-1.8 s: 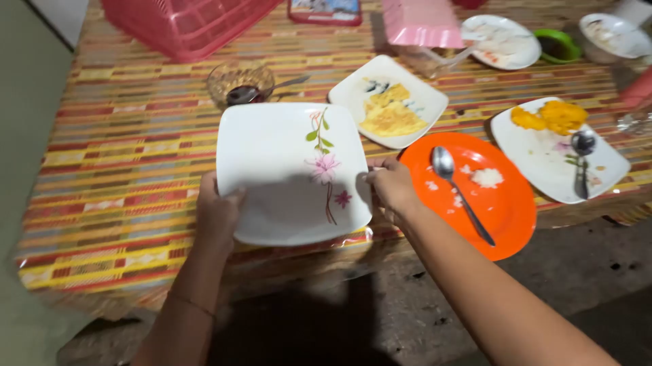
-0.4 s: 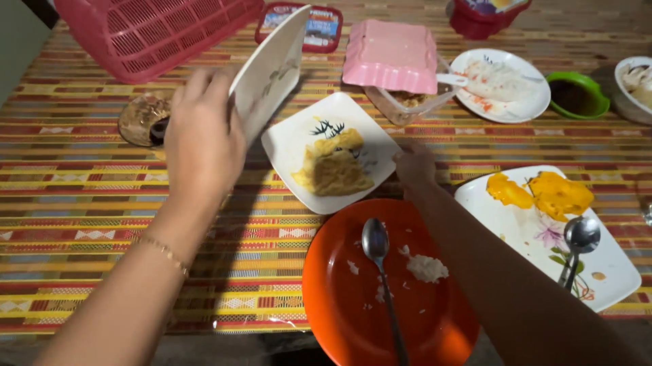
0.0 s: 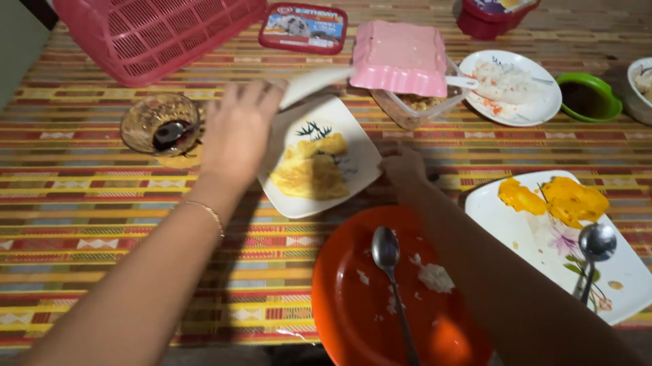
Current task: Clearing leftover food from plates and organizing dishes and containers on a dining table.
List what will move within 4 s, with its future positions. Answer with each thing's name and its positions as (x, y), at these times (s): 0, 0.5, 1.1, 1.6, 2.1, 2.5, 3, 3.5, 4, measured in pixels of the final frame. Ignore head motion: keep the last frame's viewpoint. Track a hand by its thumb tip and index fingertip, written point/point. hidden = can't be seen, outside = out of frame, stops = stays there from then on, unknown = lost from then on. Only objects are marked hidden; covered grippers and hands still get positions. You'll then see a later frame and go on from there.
white square floral plate: (301, 91) (306, 144) (318, 161) (301, 156) (298, 149) stops
white square omelette plate: (318, 155) (340, 185) hidden hidden hidden hidden hidden hidden hidden
white square floral plate: (560, 244) (560, 244) (560, 244) (560, 244) (560, 244) (570, 234) (564, 229) (564, 254) (505, 272)
metal spoon: (593, 259) (593, 259) (593, 259) (593, 259) (593, 259) (593, 259) (593, 259) (620, 237) (515, 235)
left hand: (265, 119)/(282, 94) (317, 179)/(331, 153) (281, 176)/(240, 153) (287, 167)/(251, 134) (391, 267)/(368, 238) (528, 265)/(522, 250) (556, 259)/(537, 239) (618, 293)/(617, 266) (495, 289)/(473, 278)
right hand: (377, 165)/(379, 154) (375, 105)/(368, 123) (353, 143)/(367, 135) (358, 147)/(374, 141) (531, 205)/(527, 204) (617, 280)/outside (624, 260)/(617, 268) outside/(641, 276) (583, 254)/(588, 261)

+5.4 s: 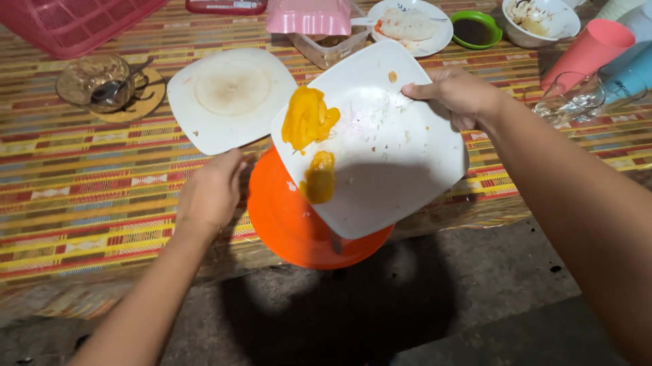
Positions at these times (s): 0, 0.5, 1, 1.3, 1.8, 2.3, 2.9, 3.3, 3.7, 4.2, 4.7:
white square floral plate: (371, 139) (367, 136) (361, 131) (352, 93) (420, 103) (465, 127) (456, 151) (464, 185) stops
orange round plate: (301, 213) (301, 213) (301, 213) (301, 213) (301, 213) (319, 204) (383, 170) (409, 150) (408, 139) stops
metal spoon: hidden (279, 117) (290, 186) (288, 139) (285, 195) (374, 136) stops
large mango peel: (308, 118) (303, 126) (301, 200) (393, 138) stops
small mango peel: (320, 177) (320, 177) (335, 210) (422, 169) stops
white bowl with food scraps: (540, 19) (540, 19) (540, 19) (540, 19) (540, 19) (540, 19) (540, 19) (540, 19) (540, 19) (540, 19) (529, 29)
left hand: (241, 166)/(243, 166) (239, 144)/(234, 148) (249, 206)/(250, 204) (248, 175)/(240, 178) (285, 230)/(279, 239) (249, 221)/(239, 228) (312, 179)/(301, 180) (353, 156)/(338, 154) (380, 114)/(357, 111) (429, 52)/(420, 57) (491, 25)/(479, 31)
right hand: (402, 87)/(408, 94) (396, 87)/(391, 90) (389, 81)/(385, 82) (397, 51)/(392, 51) (473, 80)/(476, 82) (520, 110)/(529, 113) (468, 135)/(473, 147) (453, 141)/(460, 142) (474, 99)/(475, 107) (467, 40)/(464, 36) (509, 19)/(518, 12)

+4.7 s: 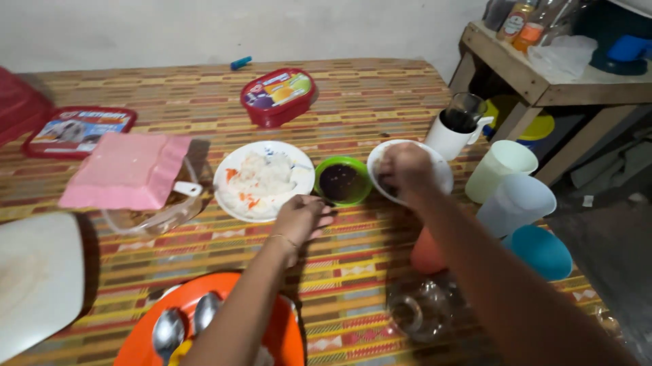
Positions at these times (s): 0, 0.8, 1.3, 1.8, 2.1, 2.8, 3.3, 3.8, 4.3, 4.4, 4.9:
metal spoon: (168, 338) (168, 338) (168, 338) (168, 338) (168, 338) (197, 305) (197, 301) (198, 296) stops
metal spoon: (206, 315) (206, 315) (206, 315) (206, 315) (233, 293) hidden hidden hidden hidden hidden hidden
white bowl with food scraps: (411, 172) (415, 170) (339, 163) (278, 262) (304, 250) (275, 306) (265, 309) stops
green sauce bowl: (342, 181) (342, 181) (342, 181) (342, 181) (342, 181) (342, 181) (342, 181) (355, 169) (358, 174) (360, 172) (308, 187)
left hand: (325, 204)/(324, 201) (400, 199)/(391, 183) (303, 196)/(293, 190) (235, 339)/(180, 330) (284, 339)/(263, 309) (212, 360)/(205, 335) (247, 257)/(247, 256) (341, 184)/(341, 176) (336, 183)/(334, 181) (338, 180)/(333, 177) (273, 189)/(268, 184)
right hand: (383, 166)/(389, 161) (449, 190)/(455, 181) (380, 170)/(386, 161) (332, 250)/(326, 235) (356, 245)/(355, 233) (323, 281)/(316, 259) (345, 216)/(347, 222) (385, 168)/(388, 166) (402, 182)/(399, 171) (402, 169)/(404, 166) (336, 178)/(334, 174)

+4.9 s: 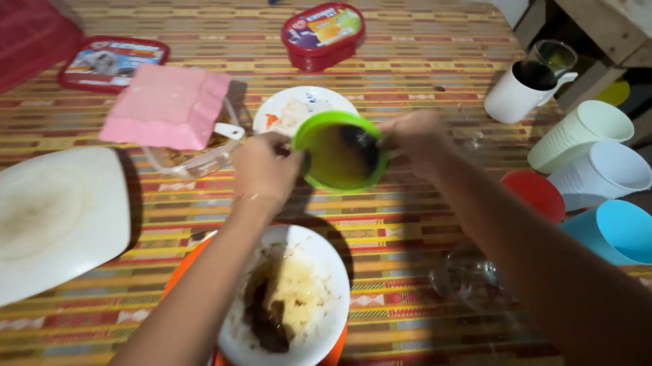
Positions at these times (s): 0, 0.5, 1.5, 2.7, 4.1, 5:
green sauce bowl: (340, 153) (290, 255) (321, 278) (321, 278) hidden hidden
pink square dish: (166, 106) (166, 106) (166, 106) (198, 41) (312, 268) (309, 240)
clear plastic food container: (194, 150) (194, 150) (194, 150) (194, 150) (194, 150) (174, 113)
white plastic serving spoon: (229, 131) (229, 131) (229, 131) (229, 131) (229, 131) (180, 118)
left hand: (300, 153)/(294, 146) (228, 271)/(231, 263) (222, 238)/(220, 237) (174, 65)/(171, 38) (250, 349)/(232, 258) (166, 137)/(151, 120)
right hand: (376, 145)/(374, 139) (318, 226)/(317, 224) (242, 138)/(245, 145) (233, 22)/(238, 66) (344, 226)/(353, 245) (194, 102)/(199, 99)

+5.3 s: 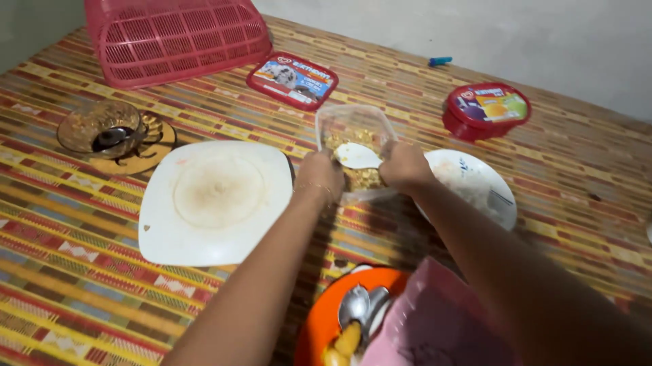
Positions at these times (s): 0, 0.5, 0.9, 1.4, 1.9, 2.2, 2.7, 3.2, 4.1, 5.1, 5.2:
white square floral plate: (214, 201) (214, 201) (214, 201) (214, 201) (214, 201) (214, 201) (214, 201) (238, 196) stops
clear plastic food container: (358, 153) (374, 171) (371, 170) (383, 172) (389, 170) (372, 189) stops
round white plate with rice: (469, 191) (469, 191) (469, 191) (462, 205) (472, 200) (504, 178) (483, 168) (424, 140) (393, 163) (381, 155) (381, 155)
left hand: (341, 173)/(332, 156) (334, 181)/(333, 167) (326, 185)/(326, 177) (384, 200)/(378, 192) (399, 226)/(396, 214) (423, 237)/(426, 206) (357, 225)/(325, 192) (187, 221)/(171, 233) (356, 179)/(348, 162) (329, 120)/(330, 96) (327, 117)/(329, 99)
right hand: (384, 165)/(383, 157) (381, 179)/(380, 168) (403, 173)/(403, 174) (506, 232)/(511, 238) (501, 239)/(508, 239) (546, 223)/(553, 227) (527, 210)/(525, 211) (460, 192)/(458, 179) (426, 200)/(431, 203) (330, 79)/(337, 76) (331, 80)/(338, 77)

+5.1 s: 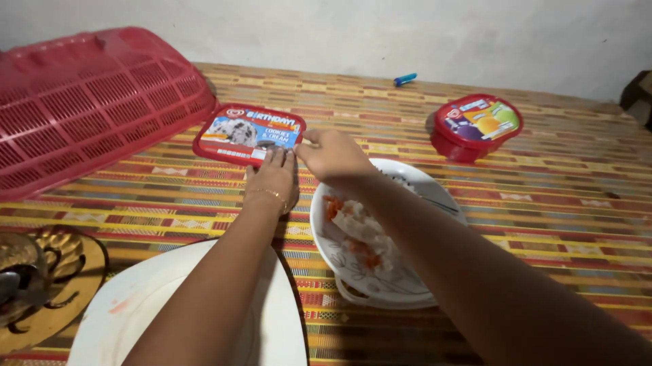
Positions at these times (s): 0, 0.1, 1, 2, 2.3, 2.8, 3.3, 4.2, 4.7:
red ice cream tub lid: (250, 135) (252, 138) (312, 131) outside outside outside outside hidden hidden
left hand: (296, 185)/(290, 154) (293, 181)/(289, 157) (317, 206)/(310, 177) outside outside unknown
right hand: (292, 146)/(298, 136) (294, 146)/(299, 136) (323, 110)/(338, 109) outside outside outside outside (529, 157)/(523, 152) (485, 143)/(486, 148)

